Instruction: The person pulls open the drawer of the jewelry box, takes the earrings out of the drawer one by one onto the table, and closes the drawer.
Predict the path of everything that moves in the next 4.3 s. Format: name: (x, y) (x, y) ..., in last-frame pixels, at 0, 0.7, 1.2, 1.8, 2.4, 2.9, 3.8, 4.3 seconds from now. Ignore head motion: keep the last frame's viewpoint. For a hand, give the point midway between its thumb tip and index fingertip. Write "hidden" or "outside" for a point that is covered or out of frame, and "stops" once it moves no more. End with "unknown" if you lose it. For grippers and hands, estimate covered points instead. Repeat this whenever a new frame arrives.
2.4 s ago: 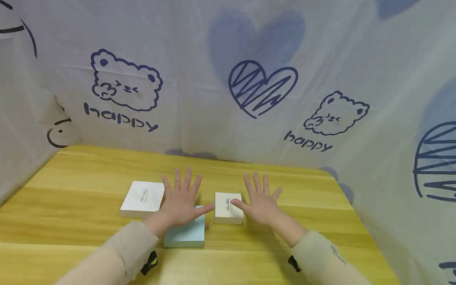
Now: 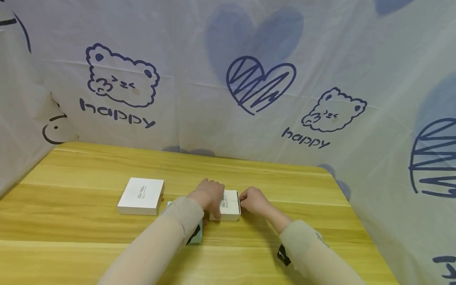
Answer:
pearl earring: hidden hidden (240, 200) (240, 200) (240, 200) (241, 200) (241, 200) (250, 189)
left hand: (219, 202) (219, 204) (219, 203) (228, 200) (230, 202) stops
right hand: (240, 202) (247, 201) (250, 203) (247, 203) (249, 204) (238, 196) (238, 198) (248, 186)

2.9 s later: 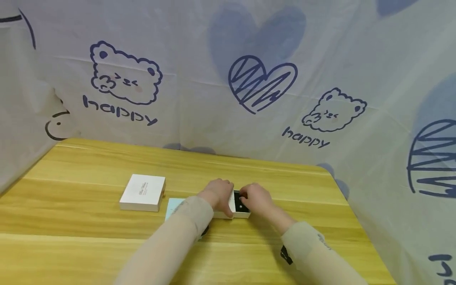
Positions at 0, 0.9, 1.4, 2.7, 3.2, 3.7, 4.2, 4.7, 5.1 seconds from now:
pearl earring: (241, 198) (241, 198) (250, 187) hidden hidden hidden hidden hidden hidden
pearl earring: (241, 207) (241, 207) (241, 207) (241, 207) (241, 207) (241, 207) (240, 206) (241, 204) (258, 193)
right hand: (238, 194) (239, 196) (248, 184) (262, 192) (262, 189) (241, 202) (243, 204) (245, 201) (256, 189)

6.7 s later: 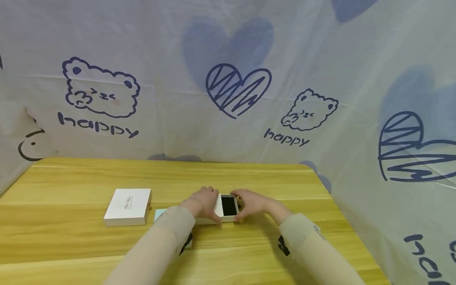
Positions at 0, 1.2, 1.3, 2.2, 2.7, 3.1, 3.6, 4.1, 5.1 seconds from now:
small white jewelry box: (218, 208) (215, 207) (214, 207) (213, 207) (211, 207) (212, 204) (211, 194) (211, 189) (209, 188)
left hand: (218, 206) (207, 205) (206, 205) (206, 205) (207, 204) (207, 204) (201, 197) (201, 192) (182, 221)
right hand: (230, 202) (228, 201) (227, 202) (223, 202) (215, 203) (215, 201) (216, 192) (216, 188) (216, 187)

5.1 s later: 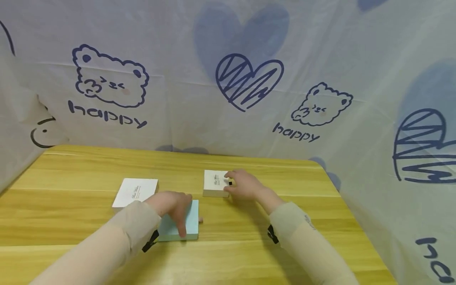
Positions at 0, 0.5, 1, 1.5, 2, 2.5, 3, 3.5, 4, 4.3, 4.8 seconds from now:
light blue jewelry box: (180, 219) (189, 216) (193, 214) (194, 214) (194, 213) (194, 214) (195, 214) (197, 214) (199, 213) stops
left hand: (189, 214) (195, 213) (199, 211) stops
right hand: (223, 181) (220, 198) (216, 205) (212, 208) (214, 209) (215, 210) (218, 209) (224, 208) (227, 209) (229, 208) (230, 209)

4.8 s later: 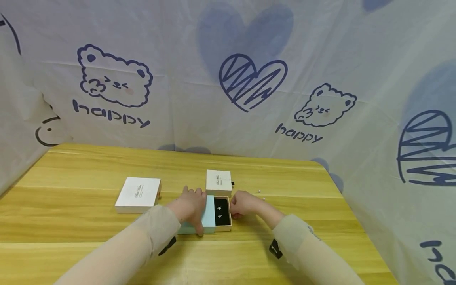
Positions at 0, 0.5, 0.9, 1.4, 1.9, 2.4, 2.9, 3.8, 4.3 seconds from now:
star earring: (219, 208) (219, 208) (219, 208) (219, 208) (219, 208) (221, 209) (221, 210) (258, 188) (265, 191)
left hand: (203, 211) (206, 212) (212, 210) (217, 209) stops
right hand: (233, 209) (234, 210) (234, 210) (235, 209) (224, 202) (222, 207) (222, 206) (257, 184) (264, 188)

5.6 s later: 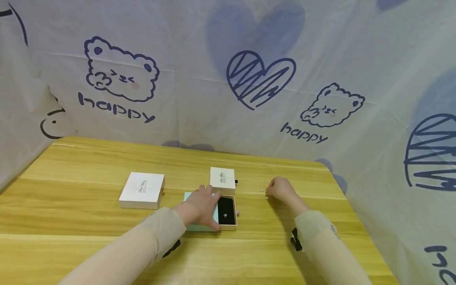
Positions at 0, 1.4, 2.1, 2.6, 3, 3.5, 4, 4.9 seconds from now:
star earring: (225, 215) (225, 215) (225, 215) (225, 215) (225, 215) (224, 213) (244, 196) (270, 195)
right hand: (267, 188) (230, 199) (224, 211) (225, 213) (225, 213) (224, 209) (242, 194) (269, 191)

